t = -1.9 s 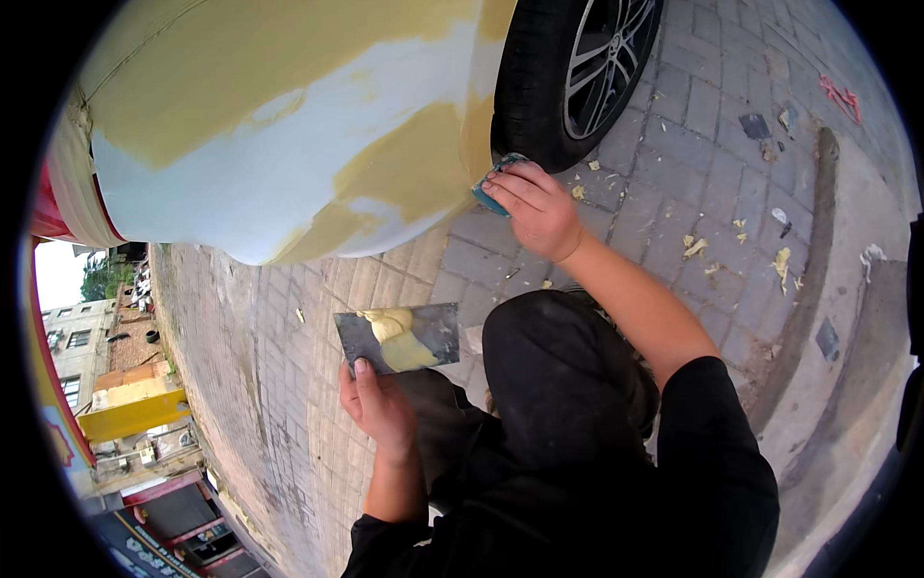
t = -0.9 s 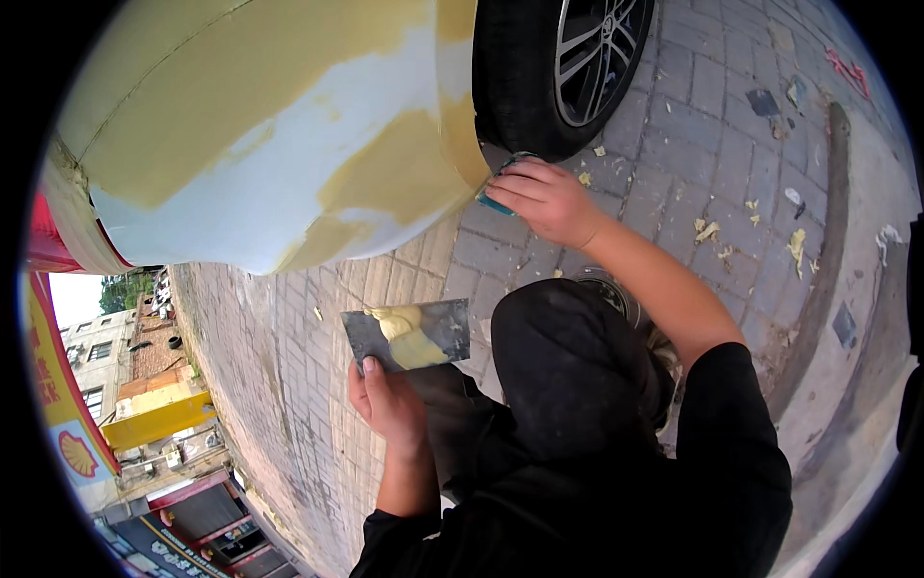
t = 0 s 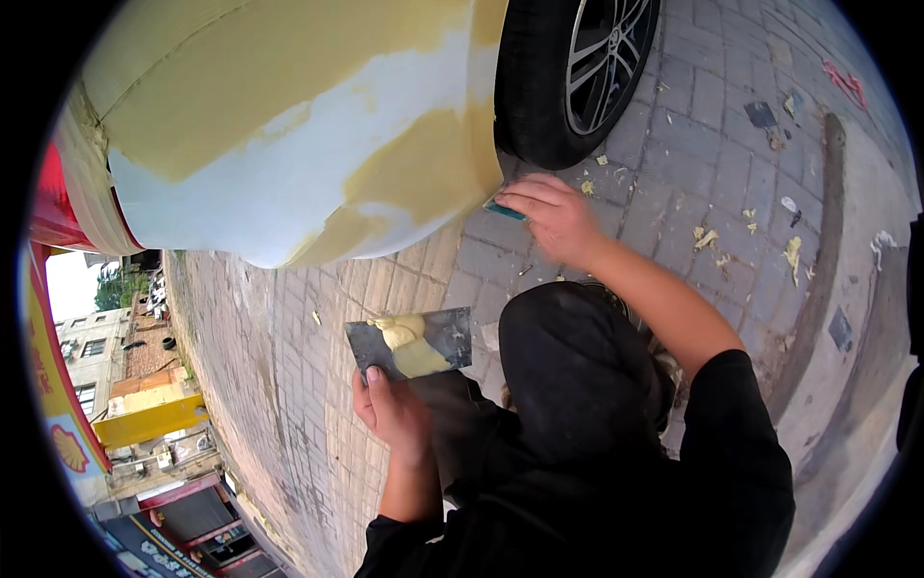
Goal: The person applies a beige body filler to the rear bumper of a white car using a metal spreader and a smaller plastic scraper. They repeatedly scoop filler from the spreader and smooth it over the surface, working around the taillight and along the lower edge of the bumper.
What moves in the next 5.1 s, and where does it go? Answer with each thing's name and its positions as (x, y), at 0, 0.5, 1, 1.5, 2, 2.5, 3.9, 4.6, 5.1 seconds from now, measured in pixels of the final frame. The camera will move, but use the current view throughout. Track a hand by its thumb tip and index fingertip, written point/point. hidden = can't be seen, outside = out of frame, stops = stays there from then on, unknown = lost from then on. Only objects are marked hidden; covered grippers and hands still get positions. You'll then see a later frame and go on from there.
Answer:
rectangular metal filler spreader: (410, 344) (415, 349) (418, 347) (422, 353) (423, 353) (432, 350) (424, 348) (424, 343) (417, 333)
small teal plastic scraper: (508, 207) (528, 133) (534, 128) (502, 222) (504, 132) (483, 118) (454, 164) (447, 177) (453, 273)
left hand: (367, 371)/(378, 359) (371, 379)/(382, 355) (373, 375)/(382, 353) (378, 376)/(389, 356) (380, 374)/(390, 356) (384, 374)/(395, 350) (382, 369)/(393, 348) (383, 367)/(393, 349) (381, 363)/(387, 334)
right hand: (523, 216)/(505, 201) (520, 141)/(511, 123) (538, 138)/(527, 116) (524, 223)/(499, 212) (526, 144)/(501, 118) (510, 131)/(484, 105) (482, 175)/(458, 146) (480, 188)/(449, 161) (466, 284)/(441, 261)

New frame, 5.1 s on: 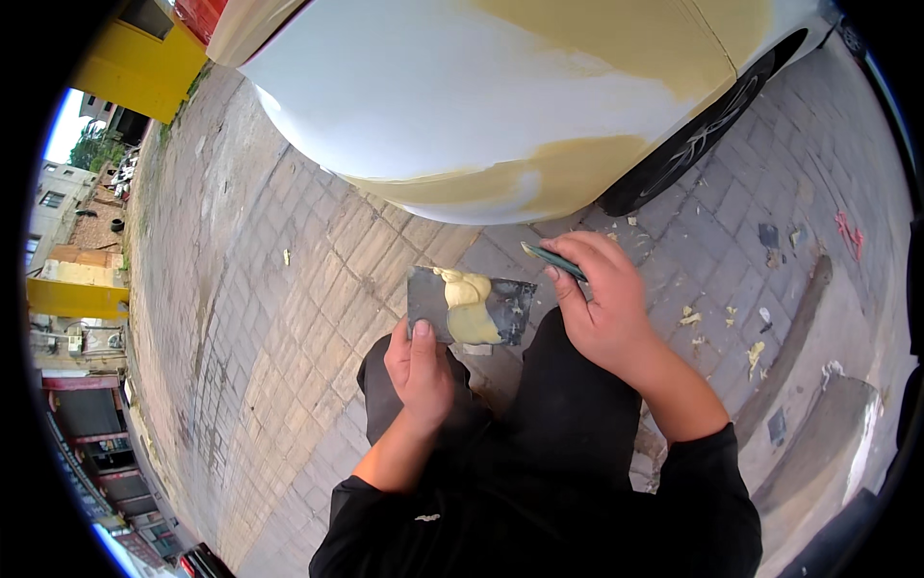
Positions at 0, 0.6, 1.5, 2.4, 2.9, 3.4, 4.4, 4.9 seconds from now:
rectangular metal filler spreader: (469, 306) (498, 284) (475, 249) (296, 273) (275, 260) (272, 240) (258, 249) (255, 248)
small teal plastic scraper: (556, 262) (539, 305) (607, 352) (544, 208) (457, 234) (552, 199) (574, 187) (500, 189)
left hand: (420, 324)/(432, 297) (462, 323)/(470, 287) (405, 341)/(416, 280) (248, 243)/(270, 223) (245, 219)/(269, 207) (234, 193)/(266, 182) (225, 205)/(249, 191) (222, 207)/(248, 195)
right hand: (561, 276)/(553, 247) (545, 331)/(534, 297) (626, 352)/(611, 337) (538, 208)/(552, 191) (459, 234)/(465, 215) (547, 197)/(565, 184) (570, 188)/(586, 173) (497, 193)/(511, 182)

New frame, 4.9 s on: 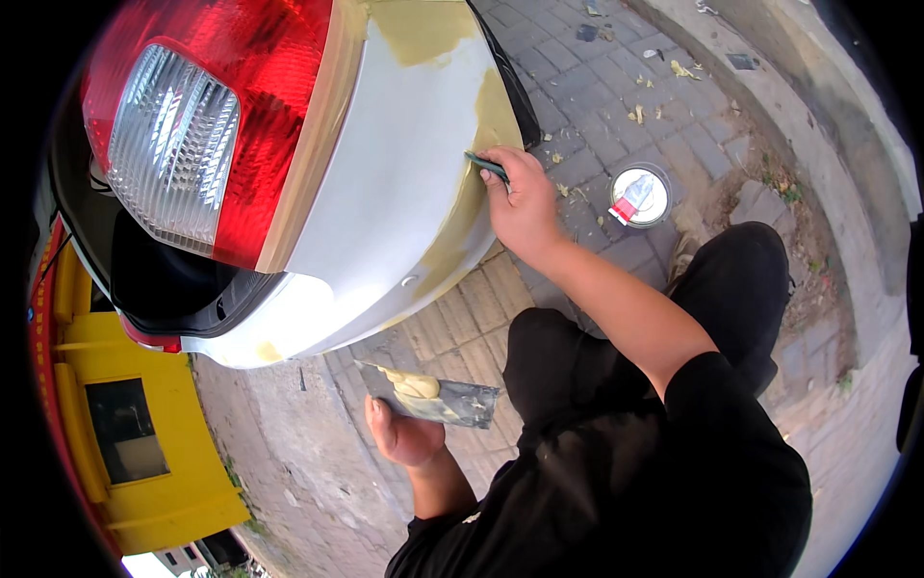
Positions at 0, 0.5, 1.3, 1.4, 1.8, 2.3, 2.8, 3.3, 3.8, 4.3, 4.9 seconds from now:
rectangular metal filler spreader: (427, 396) (424, 398) (433, 396) (433, 396) (432, 397) (432, 394) (428, 401) (440, 412) (450, 413) (456, 407) (448, 405)
small teal plastic scraper: (488, 166) (496, 188) (492, 212) (519, 176) (504, 175) (508, 149) (507, 144) (466, 244) (498, 173) (460, 230) (488, 170)
right hand: (490, 170)/(487, 157) (492, 196)/(488, 179) (490, 217)/(484, 205) (514, 179)/(511, 167) (501, 178)/(501, 163) (504, 153)/(502, 140) (504, 149)/(500, 135) (465, 248)/(460, 235) (491, 173)/(495, 156) (460, 237)/(457, 217) (484, 174)/(483, 158)

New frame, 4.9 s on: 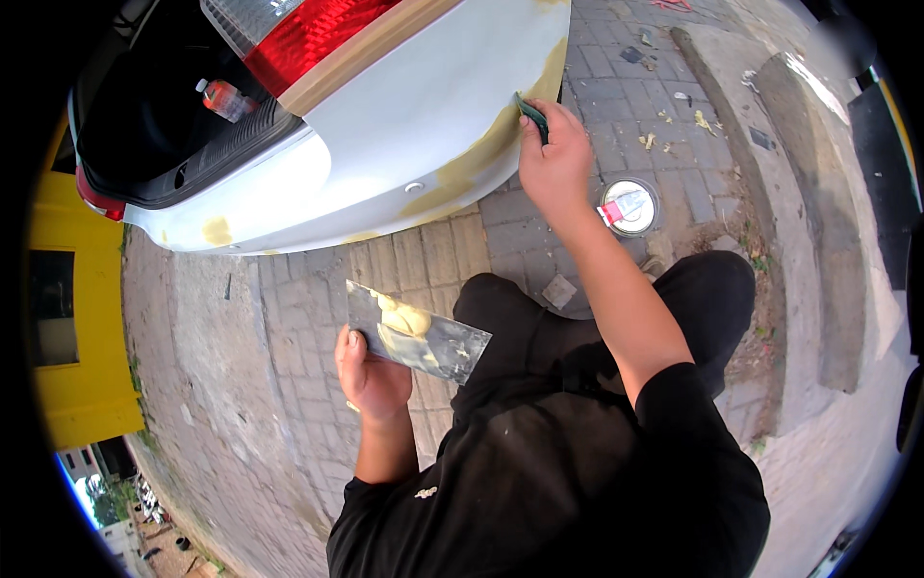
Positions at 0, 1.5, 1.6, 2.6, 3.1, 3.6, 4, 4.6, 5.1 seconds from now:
rectangular metal filler spreader: (413, 335) (406, 337) (406, 337) (407, 313) (414, 318) (373, 315) (366, 322) (362, 324) (369, 328)
small teal plastic scraper: (533, 118) (522, 140) (519, 147) (523, 231) (458, 311) (457, 339) (498, 195) (451, 223) (446, 211)
left hand: (350, 338)/(367, 310) (342, 344)/(361, 314) (343, 343)/(362, 314) (355, 347)/(365, 322) (374, 358)/(377, 321) (335, 355)/(341, 330) (324, 359)/(334, 341) stops
right hand: (529, 121)/(532, 107) (515, 140)/(519, 127) (510, 146)/(515, 132) (505, 245)/(505, 222) (477, 323)/(453, 305) (476, 333)/(462, 321) (490, 197)/(496, 186) (454, 220)/(458, 215) (445, 214)/(448, 204)

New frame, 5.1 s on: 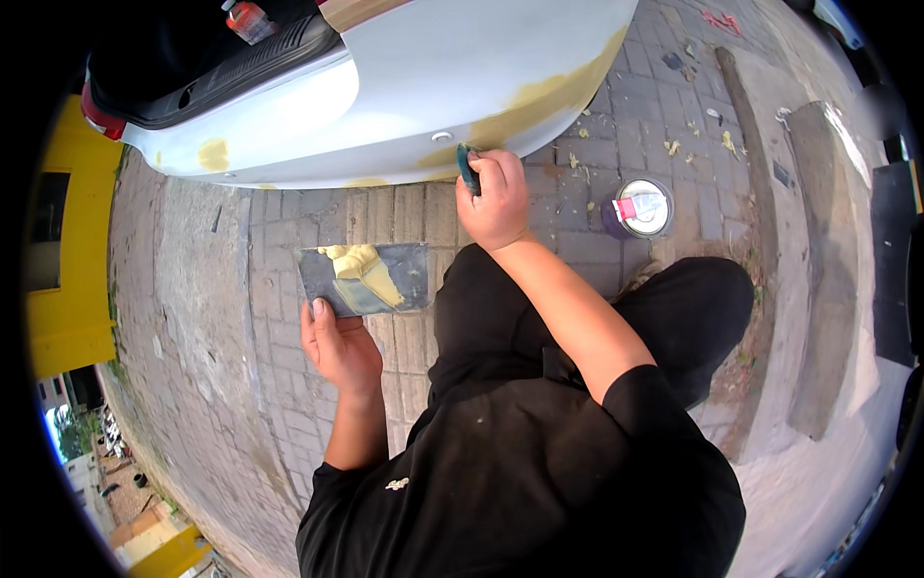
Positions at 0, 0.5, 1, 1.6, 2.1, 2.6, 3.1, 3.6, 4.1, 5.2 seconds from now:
rectangular metal filler spreader: (365, 279) (369, 273) (363, 275) (370, 274) (357, 281) (377, 276) (375, 271) (379, 270) (383, 272) (409, 260)
small teal plastic scraper: (468, 169) (522, 167) (444, 184) (501, 163) (412, 187) (506, 155) (430, 195) (527, 128) (525, 142) (435, 262)
left hand: (313, 306)/(327, 285) (317, 298)/(334, 285) (311, 299)/(324, 285) (320, 294)/(336, 282) (308, 305)/(325, 289) (323, 297)/(342, 284) (320, 292)/(337, 274) (327, 288)/(344, 279) (329, 291)/(344, 280) (365, 306)/(364, 268)
right hand: (465, 173)/(472, 163) (513, 167)/(525, 163) (447, 194)/(450, 180) (492, 164)/(503, 156) (417, 198)/(418, 183) (499, 154)/(510, 149) (433, 197)/(437, 185) (521, 131)/(531, 114) (514, 143)/(526, 137) (457, 279)/(436, 257)

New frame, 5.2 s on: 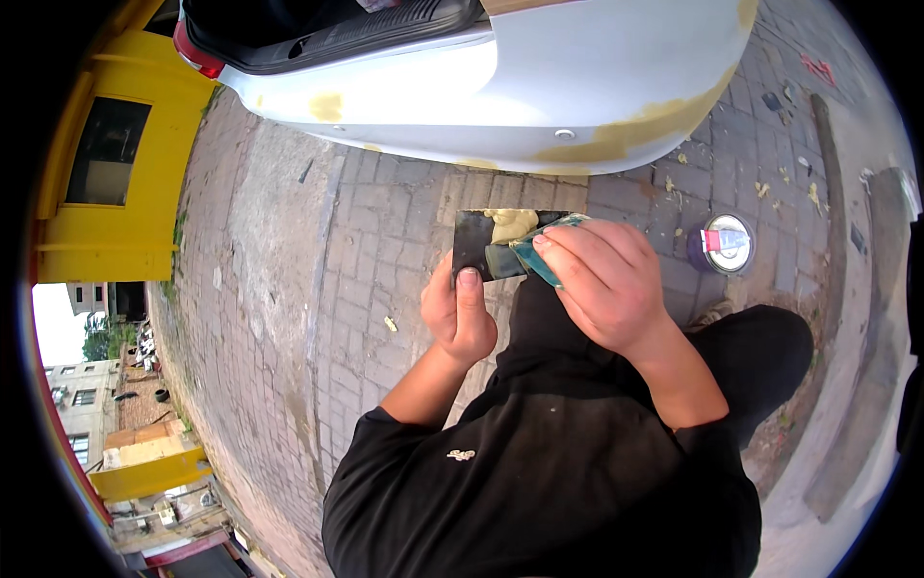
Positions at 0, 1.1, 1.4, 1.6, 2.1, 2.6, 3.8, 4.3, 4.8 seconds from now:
rectangular metal filler spreader: (517, 243) (456, 229) (442, 226) (449, 223) (451, 226) (454, 225) (463, 223) (457, 224) (456, 228)
small teal plastic scraper: (546, 249) (658, 150) (642, 145) (604, 153) (663, 143) (600, 157) (614, 127) (693, 117) (577, 131)
right hand: (562, 269)/(549, 244) (650, 148)/(659, 143) (633, 147)/(644, 138) (602, 157)/(612, 143) (657, 143)/(668, 125) (602, 157)/(606, 134) (619, 143)/(620, 119) (687, 116)/(692, 105) (582, 148)/(583, 127)

